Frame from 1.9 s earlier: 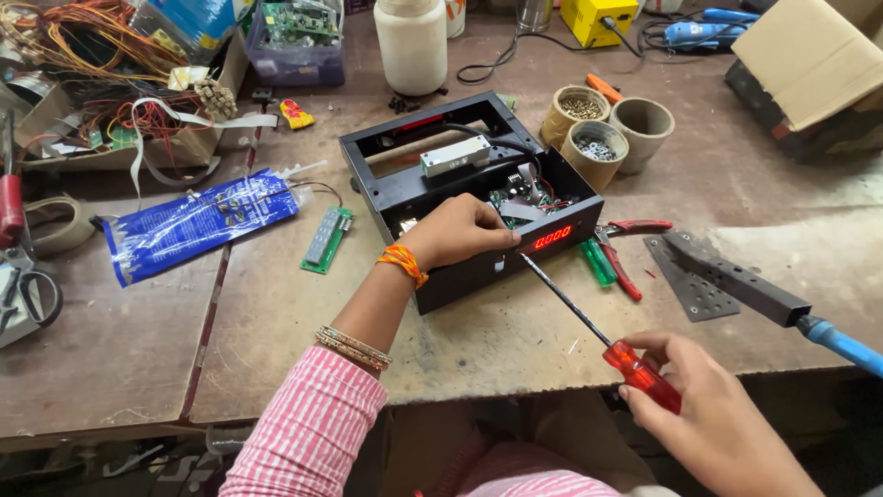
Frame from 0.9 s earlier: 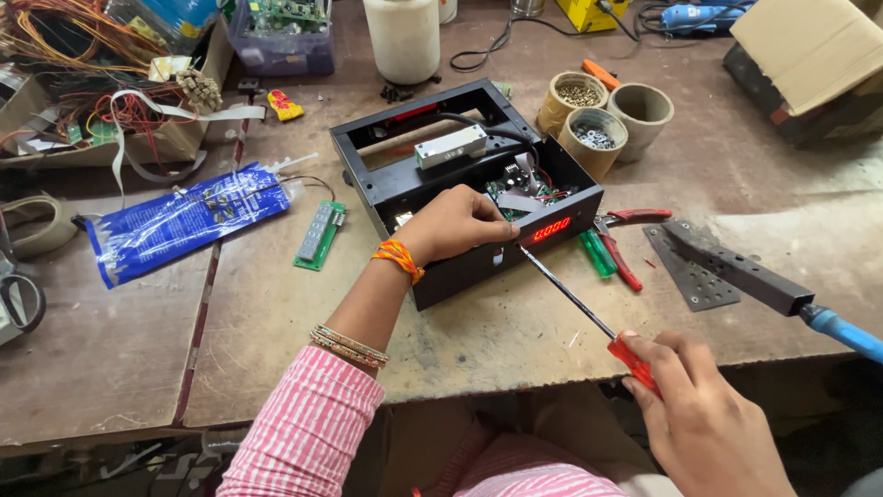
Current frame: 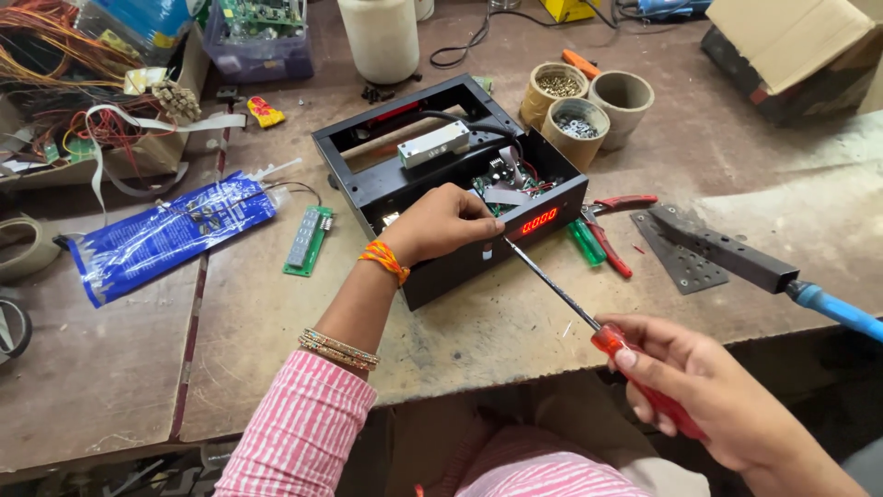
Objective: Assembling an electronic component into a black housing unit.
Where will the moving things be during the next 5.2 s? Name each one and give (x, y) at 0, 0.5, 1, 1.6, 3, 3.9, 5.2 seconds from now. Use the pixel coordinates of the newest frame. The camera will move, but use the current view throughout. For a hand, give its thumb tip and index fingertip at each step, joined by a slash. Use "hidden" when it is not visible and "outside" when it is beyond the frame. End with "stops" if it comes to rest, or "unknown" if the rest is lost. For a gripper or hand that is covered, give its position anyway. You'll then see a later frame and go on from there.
left hand: (499, 229)/(487, 240) (498, 230)/(485, 242) (494, 229)/(486, 232) (497, 233)/(489, 237) (502, 219)/(488, 217) (484, 253)/(489, 230) (486, 256)/(480, 243)
right hand: (625, 356)/(607, 331) (622, 362)/(632, 326) (640, 318)/(614, 321) (600, 347)/(578, 301) (629, 340)/(580, 310) (646, 390)/(624, 341) (629, 387)/(606, 341)

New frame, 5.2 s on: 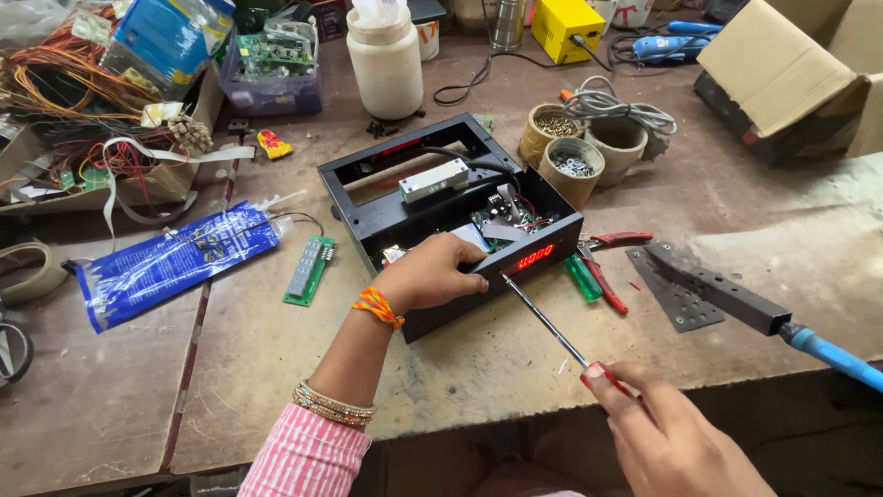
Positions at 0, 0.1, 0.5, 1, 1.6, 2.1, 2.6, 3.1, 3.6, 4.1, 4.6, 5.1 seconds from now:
red-handled screwdriver: (590, 370) (591, 373) (601, 360) (599, 363) (595, 365) (593, 368) (605, 360) (613, 357) (599, 372) (629, 336) (587, 261) (568, 246)
black housing unit with red display: (447, 220) (446, 220) (447, 220) (447, 220) (445, 219) (445, 220) (447, 220) (446, 219) (445, 223) (445, 219) (435, 244) (436, 242)
left hand: (484, 288)/(478, 274) (483, 287)/(479, 273) (482, 285)/(481, 269) (480, 285)/(484, 268) (479, 285)/(483, 268) (480, 286)/(471, 277) (480, 286)/(474, 273) (481, 286)/(470, 274) (481, 290)/(470, 274) (476, 279)/(483, 249) (460, 315)/(451, 296) (465, 309)/(437, 314)
right hand: (620, 424)/(598, 376) (618, 425)/(596, 373) (629, 418)/(601, 365) (626, 421)/(598, 371) (623, 424)/(595, 369) (621, 429)/(590, 364) (622, 411)/(621, 349) (642, 375)/(618, 354) (610, 389)/(597, 347) (648, 353)/(619, 320) (591, 278)/(588, 248) (559, 286)/(552, 250)

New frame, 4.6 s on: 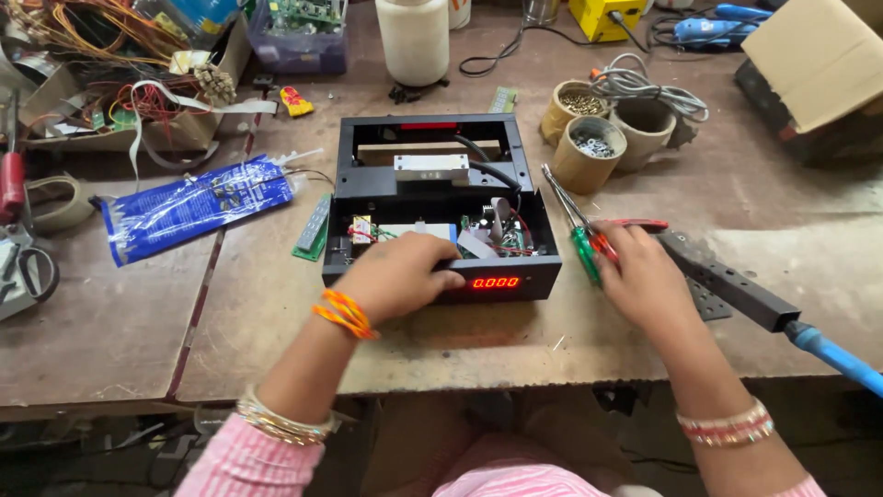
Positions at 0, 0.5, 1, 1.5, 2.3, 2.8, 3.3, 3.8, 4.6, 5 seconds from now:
red-handled screwdriver: (596, 240) (572, 211) stops
thin black wire: hidden hidden hidden hidden (488, 176) (448, 237) (430, 231) (423, 239) (481, 191) (500, 191)
left hand: (459, 283)/(452, 264) (464, 277)/(436, 281) (448, 253)/(444, 252) (335, 243)/(343, 230) (460, 208)/(467, 207) (410, 250)/(418, 240) (427, 243)/(411, 206) (421, 215)/(415, 231) (457, 215)/(454, 214) (477, 225)/(473, 204)
right hand: (598, 257)/(598, 227) (562, 261)/(559, 225) (555, 277)/(568, 236) (387, 246)/(390, 232) (553, 147)/(554, 133) (487, 206)/(471, 204) (441, 223)/(438, 213) (433, 251)/(436, 237) (511, 170)/(513, 163) (522, 180)/(518, 171)

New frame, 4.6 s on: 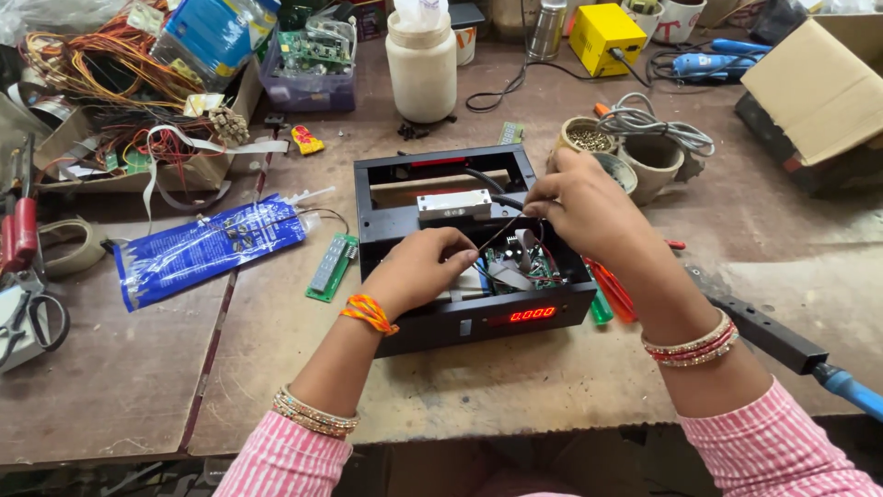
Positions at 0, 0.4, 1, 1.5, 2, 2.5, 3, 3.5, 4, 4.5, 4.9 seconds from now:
red-handled wire cutters: (671, 246) (671, 246) (629, 255) (633, 262) (597, 255) (582, 253) (577, 249) (575, 262) (640, 228) (636, 220) (636, 220)
thin black wire: (498, 232) (518, 232) (551, 241) (539, 243) (539, 243) (531, 244) (523, 242) (527, 246) (515, 236) (508, 234) (530, 234)
left hand: (474, 256)/(470, 253) (495, 267)/(490, 245) (557, 221)/(563, 207) (540, 228)/(545, 217) (534, 236)/(531, 230) (521, 239)/(524, 232) (515, 236)/(522, 233) (527, 246)/(526, 239) (504, 225)/(509, 222) (503, 230)/(497, 225) (509, 227)/(517, 217)
right hand: (529, 212)/(531, 205) (540, 222)/(536, 213) (598, 266)/(627, 232) (616, 287)/(639, 235) (588, 273)/(593, 232) (576, 271)/(574, 228) (571, 270)/(568, 227) (571, 276)/(571, 247) (624, 230)/(630, 216) (515, 232)/(510, 218) (556, 244)/(544, 230)

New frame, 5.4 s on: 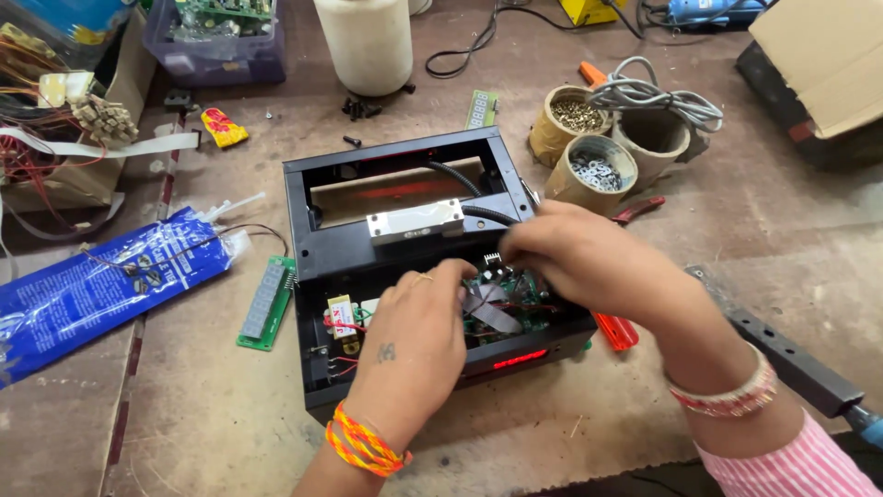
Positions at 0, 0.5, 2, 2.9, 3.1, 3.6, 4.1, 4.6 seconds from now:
thin black wire: (490, 286) (513, 280) (519, 251) (508, 247) (508, 243) (513, 267) (526, 259) (507, 251)
left hand: (455, 301)/(466, 277) (490, 304)/(484, 298) (497, 260)/(500, 247) (489, 245)/(487, 239) (486, 246)/(493, 238) (488, 258)/(497, 257) (494, 271)/(500, 266) (474, 259)/(494, 241)
right hand: (529, 265)/(507, 254) (549, 272)/(532, 255) (535, 250)/(530, 234) (513, 255)/(517, 224) (508, 252)/(513, 218) (536, 253)/(528, 245) (551, 253)/(540, 232) (522, 243)/(510, 230)

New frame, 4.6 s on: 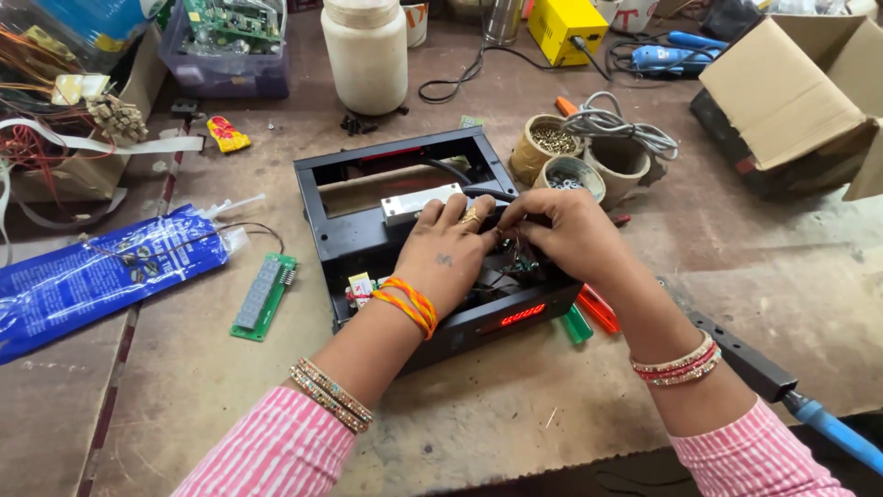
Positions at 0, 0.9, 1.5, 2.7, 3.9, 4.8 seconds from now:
thin black wire: (502, 243) (507, 251) (508, 255) (494, 252) (497, 263) (493, 261)
left hand: (471, 250)/(490, 236) (458, 238)/(484, 228) (459, 244)/(463, 247) (460, 238)/(463, 239) (461, 243)/(464, 241) (460, 245)/(466, 234)

